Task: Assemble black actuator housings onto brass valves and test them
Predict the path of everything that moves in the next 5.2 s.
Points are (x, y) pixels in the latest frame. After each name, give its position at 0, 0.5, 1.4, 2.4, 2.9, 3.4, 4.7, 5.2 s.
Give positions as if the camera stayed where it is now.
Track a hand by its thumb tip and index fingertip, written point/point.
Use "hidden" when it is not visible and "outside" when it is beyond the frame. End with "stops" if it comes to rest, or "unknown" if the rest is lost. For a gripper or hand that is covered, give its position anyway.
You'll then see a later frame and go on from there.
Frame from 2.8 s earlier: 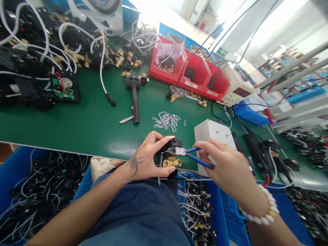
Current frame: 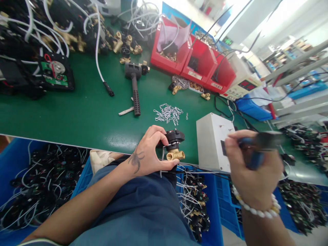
blue-handled cutting pliers: (258, 145) (192, 148) (243, 146) (200, 147) (238, 150) (188, 149) (188, 140) hidden
black actuator with brass valve: (174, 144) (174, 145) (174, 144) (174, 145) (175, 144) (175, 145) (166, 137) (178, 149)
left hand: (174, 158)/(166, 147) (174, 158)/(165, 147) (174, 158)/(165, 147) (174, 158)/(163, 147) (174, 157)/(163, 147) (174, 158)/(163, 148) (167, 149)/(157, 143) (182, 163)/(184, 156)
right hand: (219, 143)/(219, 139) (210, 146)/(204, 145) (219, 142)/(217, 138) (209, 147)/(202, 143) (213, 144)/(207, 140) (205, 150)/(197, 148) (180, 147)/(186, 138) (187, 147)/(181, 129)

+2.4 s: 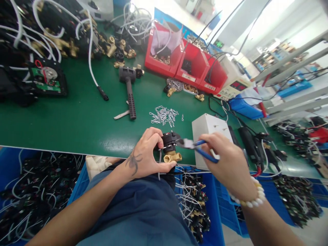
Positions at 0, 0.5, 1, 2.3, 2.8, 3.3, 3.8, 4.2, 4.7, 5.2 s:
blue-handled cutting pliers: (196, 146) (232, 148) (185, 149) (185, 140) hidden hidden hidden hidden (190, 145) (190, 145)
black actuator with brass valve: (171, 146) (171, 144) (171, 146) (162, 138) (175, 150) (180, 151) (182, 150) (178, 149) (174, 152) (178, 156)
left hand: (171, 158)/(160, 148) (171, 158)/(160, 148) (171, 158)/(160, 149) (164, 150)/(154, 144) (178, 164)/(180, 157) (181, 165)/(184, 160) (175, 154)/(179, 157) (172, 149)/(172, 134) (170, 137)/(173, 140) (176, 146)/(173, 142)
right hand: (204, 146)/(198, 142) (209, 143)/(202, 140) (201, 149)/(193, 147) (177, 147)/(183, 137) (183, 148)/(177, 130) (183, 153)/(182, 131) (191, 151)/(181, 131) (186, 151)/(179, 132) (217, 120)/(216, 118) (216, 117)/(213, 120)

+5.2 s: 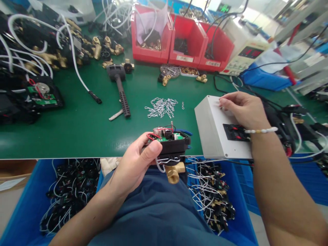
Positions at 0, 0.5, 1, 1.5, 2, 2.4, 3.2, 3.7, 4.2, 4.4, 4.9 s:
black actuator with brass valve: (170, 150) (172, 153) (172, 155) (172, 153) (169, 148) (168, 148) (157, 140) (157, 139) (159, 141) stops
left hand: (161, 139)/(167, 135) (181, 165)/(170, 141) (186, 172)/(171, 142) (168, 148)/(167, 136) (153, 130)/(170, 132) (150, 128)/(170, 132) (140, 126)/(162, 129) (140, 127)/(164, 132) (140, 130)/(163, 134) (140, 130)/(165, 134) (141, 131)/(165, 136)
right hand: (219, 99)/(218, 102) (219, 100)/(218, 102) (220, 101)/(218, 103) (221, 100)/(219, 104) (222, 97)/(221, 105) (223, 97)/(222, 106) (222, 97)/(221, 106) (226, 90)/(221, 105) (224, 95)/(219, 104) (223, 96)/(219, 103) (221, 99)/(219, 103)

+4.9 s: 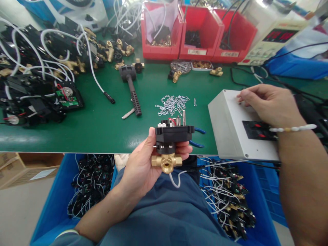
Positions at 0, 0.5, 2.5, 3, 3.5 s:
black actuator with brass valve: (171, 141) (171, 140) (153, 145) (174, 139) (179, 142)
left hand: (153, 129)/(177, 134) (152, 128)/(179, 134) (147, 125)/(171, 135) (173, 136)/(163, 115) (167, 134)/(166, 117)

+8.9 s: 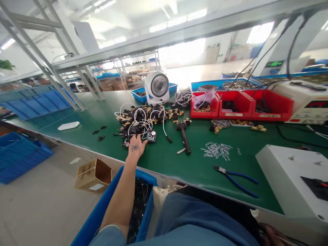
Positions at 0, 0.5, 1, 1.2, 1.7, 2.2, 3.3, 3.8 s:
black actuator housing with white cable: (134, 139) (140, 134) (235, 245) outside (186, 157) (194, 162) stops
white test cable with black connector: hidden hidden (266, 213) (296, 224) (289, 216) outside outside outside
left hand: (147, 141)/(143, 135) (149, 128)/(143, 127) unknown

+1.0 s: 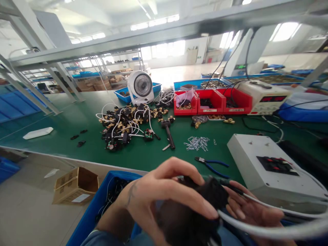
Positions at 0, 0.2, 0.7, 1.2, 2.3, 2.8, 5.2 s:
black actuator housing with white cable: (191, 210) (197, 222) (170, 151) (175, 155) stops
white test cable with black connector: (235, 189) (254, 193) (250, 188) (260, 212) (285, 217) (234, 221) (230, 203)
left hand: outside/(211, 231) outside/(220, 216) (170, 162)/(175, 154) (258, 210)/(263, 210) (254, 209)/(249, 209) (228, 192)/(222, 188) (132, 129)/(129, 128)
right hand: (274, 206)/(230, 183) (291, 214)/(249, 190) (268, 198)/(253, 193) (241, 209)/(230, 198) (309, 219)/(287, 207) (248, 220)/(244, 233) (256, 140)/(253, 145)

